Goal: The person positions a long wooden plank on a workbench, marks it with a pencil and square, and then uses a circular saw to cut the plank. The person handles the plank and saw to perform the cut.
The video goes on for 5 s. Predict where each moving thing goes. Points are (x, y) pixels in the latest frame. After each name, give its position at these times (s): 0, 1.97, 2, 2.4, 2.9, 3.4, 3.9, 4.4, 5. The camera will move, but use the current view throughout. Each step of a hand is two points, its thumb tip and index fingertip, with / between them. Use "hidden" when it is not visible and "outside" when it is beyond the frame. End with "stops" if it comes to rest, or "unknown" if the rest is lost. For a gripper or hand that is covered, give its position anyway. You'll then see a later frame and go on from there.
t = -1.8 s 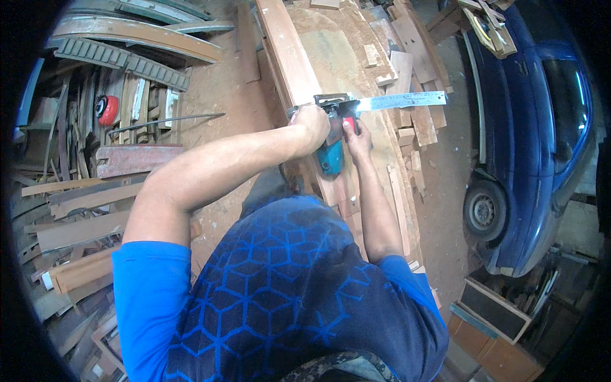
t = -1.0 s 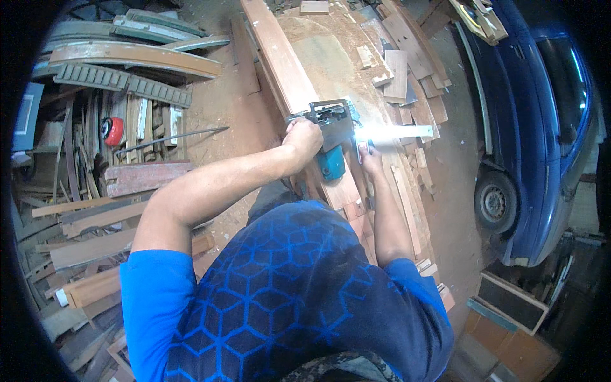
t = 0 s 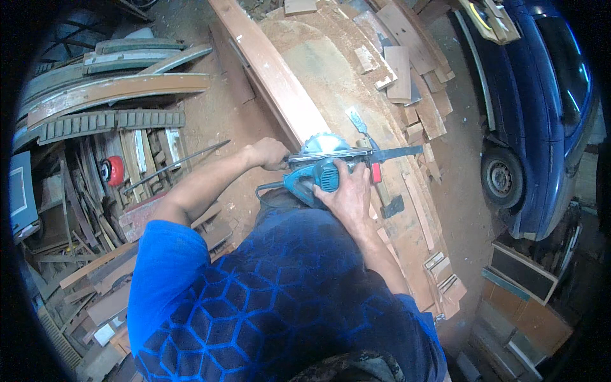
teal circular saw: (320, 168) (332, 166) (333, 166) (331, 162) (330, 168) stops
left hand: (285, 168)/(283, 161) (355, 177)/(346, 164) (355, 177)/(347, 164) (353, 177)/(347, 166) (347, 193)/(340, 159) (340, 195)/(336, 159) (341, 194)/(340, 166) (340, 199)/(342, 164) (286, 169)/(278, 165)
right hand: (321, 190)/(340, 162) (372, 158)/(372, 151) (372, 158)/(372, 151) (371, 153)/(368, 161) (372, 158)/(368, 153) (374, 153)/(374, 159) (375, 153)/(373, 160) (375, 153)/(370, 162) (377, 152)/(377, 160)

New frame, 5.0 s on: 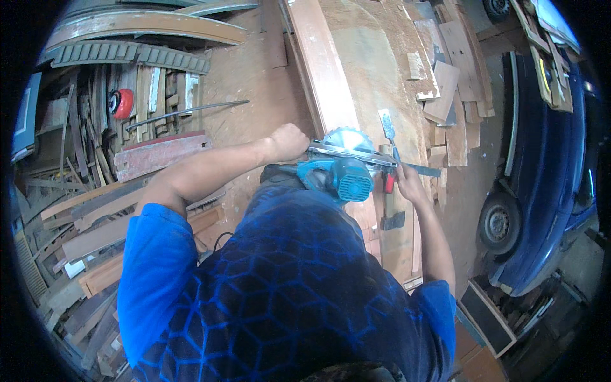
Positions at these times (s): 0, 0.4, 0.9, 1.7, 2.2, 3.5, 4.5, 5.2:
teal circular saw: (344, 167) (342, 166) (340, 165) (342, 165) (343, 170) (360, 182) stops
left hand: (301, 153)/(294, 146) (300, 148)/(293, 144) (298, 151)/(292, 144) (297, 151)/(292, 146) (319, 136)/(322, 146) (366, 193)/(360, 186) stops
right hand: (398, 165)/(396, 172) (395, 162)/(389, 173) (394, 162)/(388, 171) (394, 159)/(386, 168) (362, 167)/(364, 161) (384, 217)/(385, 212) (378, 203)/(390, 203) (372, 206)/(361, 216)

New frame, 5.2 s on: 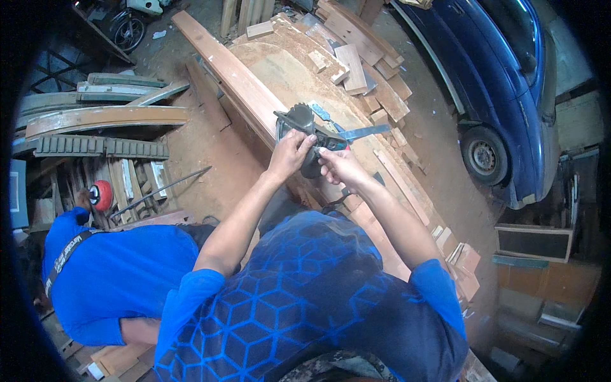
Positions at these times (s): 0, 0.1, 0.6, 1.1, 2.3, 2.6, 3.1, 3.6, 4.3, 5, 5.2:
metal try square with red handle: (359, 133) (359, 133) (359, 133) (359, 133) (354, 134) (359, 130) (320, 80) (295, 82) (294, 88) (293, 83) (295, 83)
left hand: (313, 140)/(306, 145) (313, 143)/(306, 146) (314, 141)/(306, 144) (315, 141)/(306, 145) (290, 123)/(286, 145) (298, 119)/(296, 136) (299, 122)/(295, 144) stops
right hand: (323, 148)/(322, 166) (318, 151)/(318, 167) (319, 159)/(329, 156) (331, 160)/(327, 150) (336, 157)/(347, 152) (342, 142)/(341, 143) (326, 119)/(320, 113) (306, 118)/(299, 112) stops

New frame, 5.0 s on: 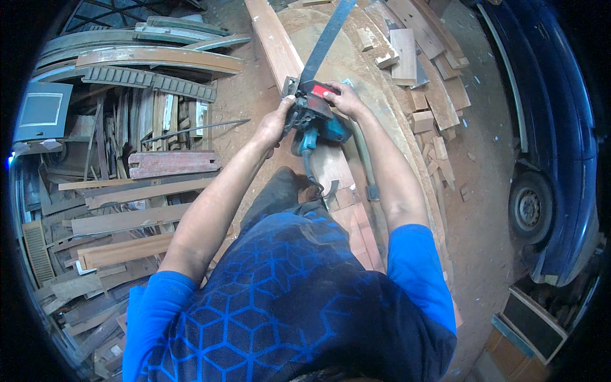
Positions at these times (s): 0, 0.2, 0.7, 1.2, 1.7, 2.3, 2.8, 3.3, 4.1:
metal try square with red handle: (318, 55) (319, 55) (320, 52) (321, 51) (321, 53) (319, 51) (322, 52) (319, 51) (374, 95)
left hand: (290, 98)/(295, 121) (291, 98)/(297, 119) (291, 95)/(296, 119) (294, 95)/(300, 116) (294, 98)/(295, 115) (289, 98)/(292, 119) (291, 98)/(295, 122) (288, 99)/(293, 121) (271, 130)/(293, 143)
right hand: (323, 94)/(321, 86) (325, 97)/(323, 87) (324, 96)/(320, 84) (324, 93)/(321, 81) (325, 94)/(320, 81) (321, 94)/(316, 83) (325, 94)/(320, 82) (322, 96)/(319, 84) (364, 128)/(362, 118)

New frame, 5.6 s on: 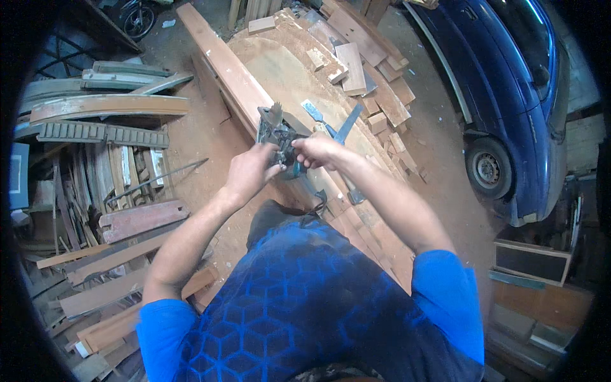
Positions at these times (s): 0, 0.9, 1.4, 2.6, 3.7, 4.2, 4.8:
teal circular saw: (284, 141) (282, 142) (278, 142) (296, 162) (305, 176) (300, 176) (291, 180)
left hand: (281, 167)/(274, 153) (287, 164)/(272, 175) (291, 160)/(275, 174) (275, 133)/(279, 134) (301, 116)/(297, 116) (265, 134)/(268, 142) (259, 140)/(266, 142)
right hand: (292, 143)/(297, 155) (289, 144)/(298, 150) (304, 144)/(305, 141) (321, 188)/(326, 183) (359, 179)/(351, 186) (340, 202)/(332, 206) (335, 208)/(336, 213)

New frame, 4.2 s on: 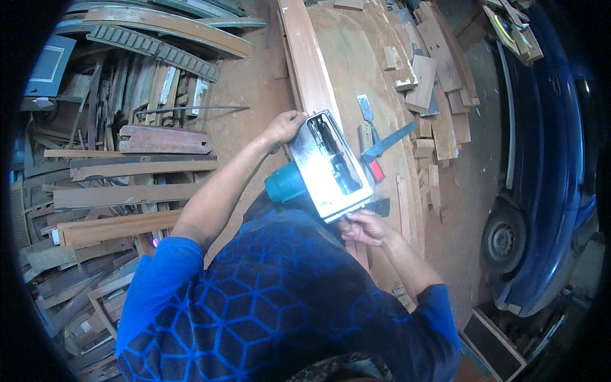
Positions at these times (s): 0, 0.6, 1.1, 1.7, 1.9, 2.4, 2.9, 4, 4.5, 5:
teal circular saw: (323, 170) (312, 170) (308, 176) (329, 182) (332, 174) (334, 185) (332, 184) (341, 166) (344, 162) (335, 142)
left hand: (307, 114)/(307, 121) (299, 116)/(306, 121) (301, 124)/(298, 132) (312, 127)/(313, 136) (312, 124)/(313, 137) (323, 133)/(321, 140) (336, 133)/(329, 138) (301, 139)/(305, 150) (301, 149)/(311, 155) (308, 142)/(304, 141)
right hand: (349, 214)/(339, 214) (341, 217)/(340, 223) (334, 217)/(332, 222) (363, 208)/(351, 214) (371, 205)/(360, 212) (356, 209)/(350, 216) (349, 233)/(351, 242) (392, 175)/(389, 170) (339, 198)/(351, 184) (346, 167)/(343, 161)

